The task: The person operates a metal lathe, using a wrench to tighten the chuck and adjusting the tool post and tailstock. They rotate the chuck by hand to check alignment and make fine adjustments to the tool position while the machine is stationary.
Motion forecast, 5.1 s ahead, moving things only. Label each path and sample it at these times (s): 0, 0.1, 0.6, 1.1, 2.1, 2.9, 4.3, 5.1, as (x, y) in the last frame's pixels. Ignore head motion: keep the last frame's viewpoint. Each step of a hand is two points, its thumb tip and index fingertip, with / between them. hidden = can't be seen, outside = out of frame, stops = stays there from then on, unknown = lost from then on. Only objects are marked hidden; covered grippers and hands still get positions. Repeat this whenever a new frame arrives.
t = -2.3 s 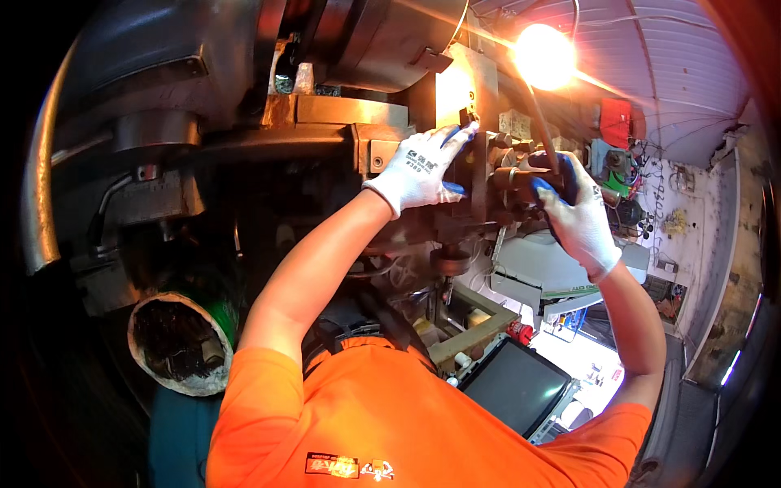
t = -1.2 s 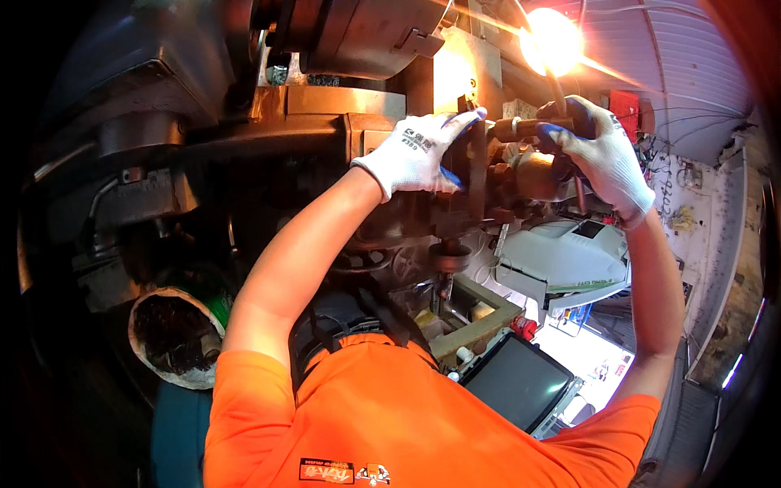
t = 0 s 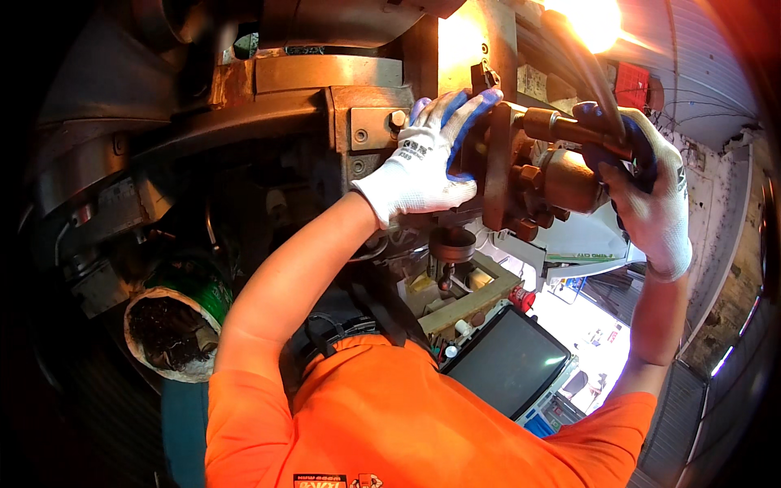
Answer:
steel T-handle socket wrench: (583, 132) (584, 132) (583, 132) (598, 134) (600, 137) (608, 146) (575, 160) (521, 173)
left hand: (470, 176)/(496, 96) (473, 176)/(495, 96) (463, 176)/(493, 98) (463, 170)/(491, 97) (456, 168)/(465, 141) (474, 161)/(468, 142) (463, 162)/(461, 131) (446, 185)/(442, 146)
right hand: (603, 159)/(596, 119) (601, 160)/(596, 120) (601, 156)/(591, 122) (624, 151)/(615, 91) (634, 174)/(613, 123) (621, 161)/(610, 124) (592, 147)/(572, 115) (569, 205)/(561, 156)

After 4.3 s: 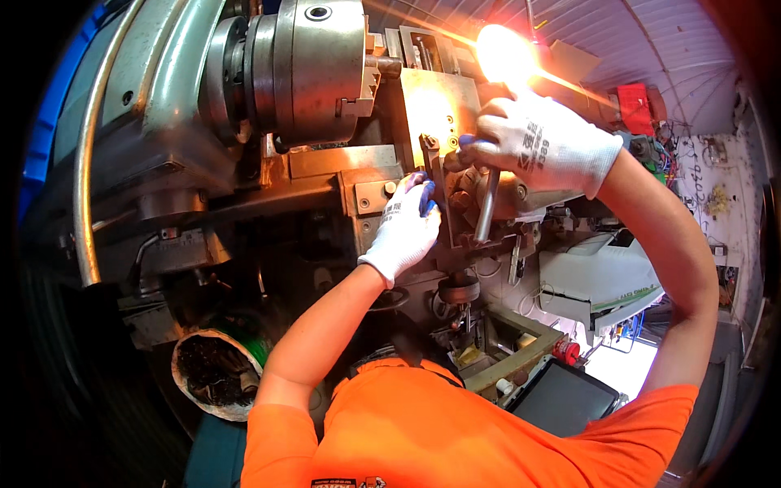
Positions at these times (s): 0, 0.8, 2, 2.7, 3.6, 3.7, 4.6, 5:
steel T-handle socket wrench: (493, 177) (457, 201) (491, 196) (499, 149) (480, 125) (476, 126) (454, 123) (443, 125)
left hand: (432, 209)/(429, 188) (407, 222)/(402, 197) (533, 99)/(525, 100) (434, 140)/(449, 114) (464, 193)/(465, 158) (456, 196)/(456, 163) (433, 160)/(421, 149) (414, 156)/(417, 141)
right hand: (506, 162)/(476, 145) (505, 215)/(476, 177) (482, 248)/(469, 285) (548, 196)/(540, 177) (499, 97)/(488, 81) (497, 98)/(484, 81) (474, 119)/(475, 86) (468, 121)/(473, 92)

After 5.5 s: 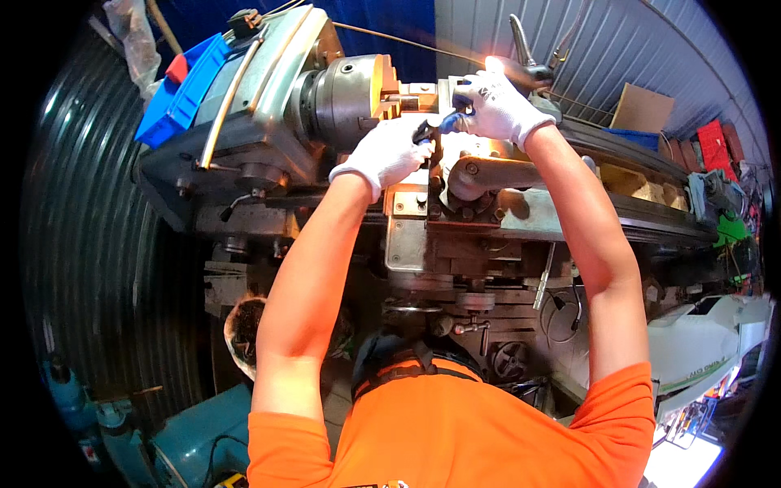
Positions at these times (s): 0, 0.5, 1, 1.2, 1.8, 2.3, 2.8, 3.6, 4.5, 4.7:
steel T-handle socket wrench: (434, 124) (439, 154) (434, 154) (437, 161) (439, 160) (448, 161) (431, 124) (222, 82) hidden hidden
left hand: (425, 146)/(429, 132) (429, 175)/(436, 149) (403, 167)/(417, 141) (409, 162)/(421, 138) (425, 147)/(426, 132) (431, 160)/(436, 136) (416, 186)/(398, 120) (215, 80)/(228, 73) (306, 283)/(324, 262) (368, 322)/(365, 318)
right hand: (459, 124)/(467, 104) (470, 156)/(468, 135) (473, 162)/(483, 154) (476, 177)/(480, 145) (468, 171)/(486, 168) (473, 179)/(478, 164) (478, 153)/(498, 161) (398, 272)/(398, 258) (510, 363)/(517, 355) (488, 363)/(502, 358)

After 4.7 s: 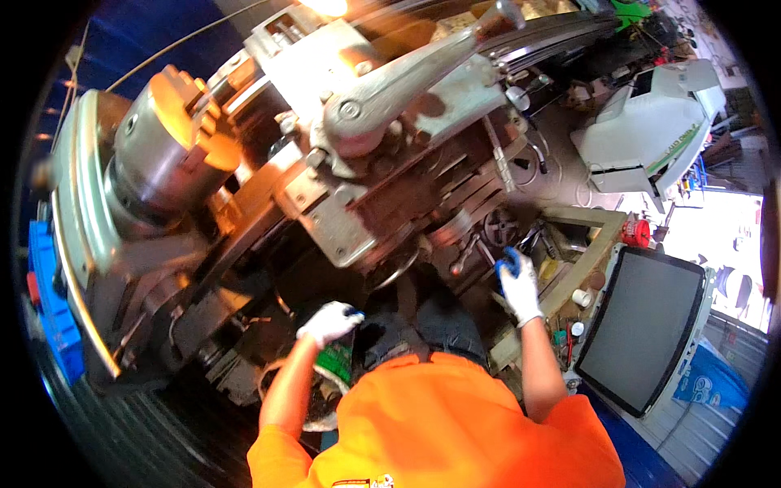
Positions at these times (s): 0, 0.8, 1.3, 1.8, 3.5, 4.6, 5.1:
black work lamp: (325, 5) (325, 5) (325, 5) (325, 5) outside outside outside
left hand: (367, 320)/(361, 315) (416, 279)/(420, 274) (393, 262)/(392, 258) (428, 285)/(429, 273) (386, 326)/(383, 329) (378, 318)/(378, 320) (380, 292)/(360, 292)
right hand: (500, 267)/(509, 252) (467, 273)/(479, 239) (459, 282)/(456, 273) (476, 269)/(475, 264) outside outside outside

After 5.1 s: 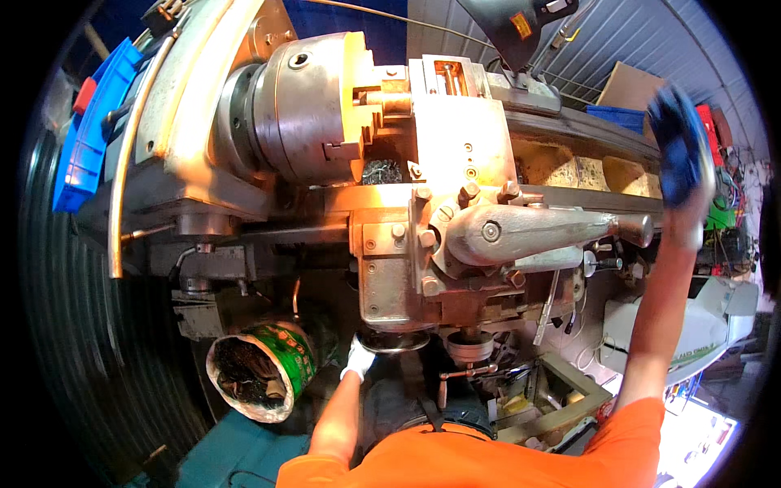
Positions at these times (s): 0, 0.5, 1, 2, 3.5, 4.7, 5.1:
left hand: (376, 344)/(359, 331) (380, 347)/(384, 340) (381, 347)/(384, 343) (380, 349)/(381, 347) (378, 348)/(379, 348) (385, 364)/(376, 355) (392, 361)/(360, 346)
right hand: (685, 133)/(668, 100) (428, 399)/(440, 387) (440, 385)/(446, 378) (473, 388)/(470, 384) (474, 392)/(470, 381) (474, 383)/(470, 382) (484, 376)/(482, 378)

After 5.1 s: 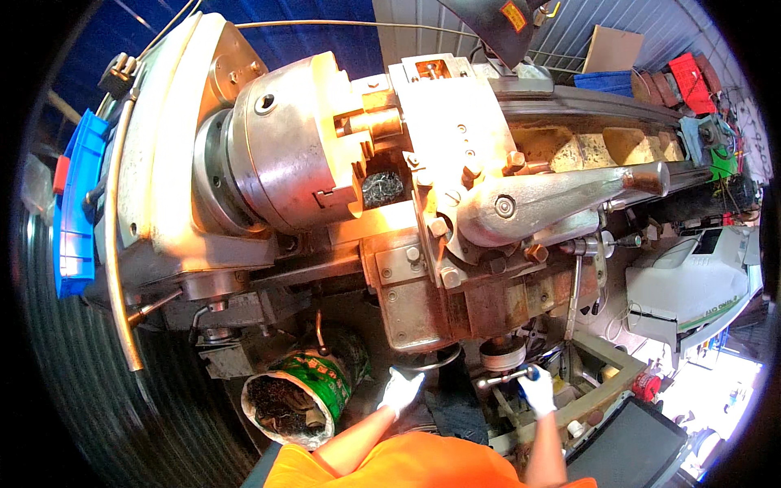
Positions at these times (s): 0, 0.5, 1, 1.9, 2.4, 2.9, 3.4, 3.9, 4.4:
round metal carriage handwheel: (426, 359) (427, 359) (429, 361) (429, 364) (428, 366) (429, 377) hidden hidden hidden
metal cross-slide crank handle: (505, 378) (502, 379) (505, 381) (507, 390) (508, 383) (506, 403) (491, 405) (505, 405) (517, 403)
left hand: (425, 376)/(391, 365) (429, 373)/(391, 366) (424, 367)/(425, 368) (408, 356)/(417, 358) (406, 359)/(413, 360) (422, 373)/(416, 368) (412, 375)/(416, 370) (398, 372)/(414, 367) (403, 374)/(415, 371)
right hand: (519, 375)/(517, 376) (481, 375)/(480, 379) (464, 390)/(459, 391) (505, 364)/(504, 361) (521, 384)/(521, 377) (514, 369)/(507, 362) (471, 410)/(468, 407) (488, 414)/(483, 414) (508, 409)/(506, 406)

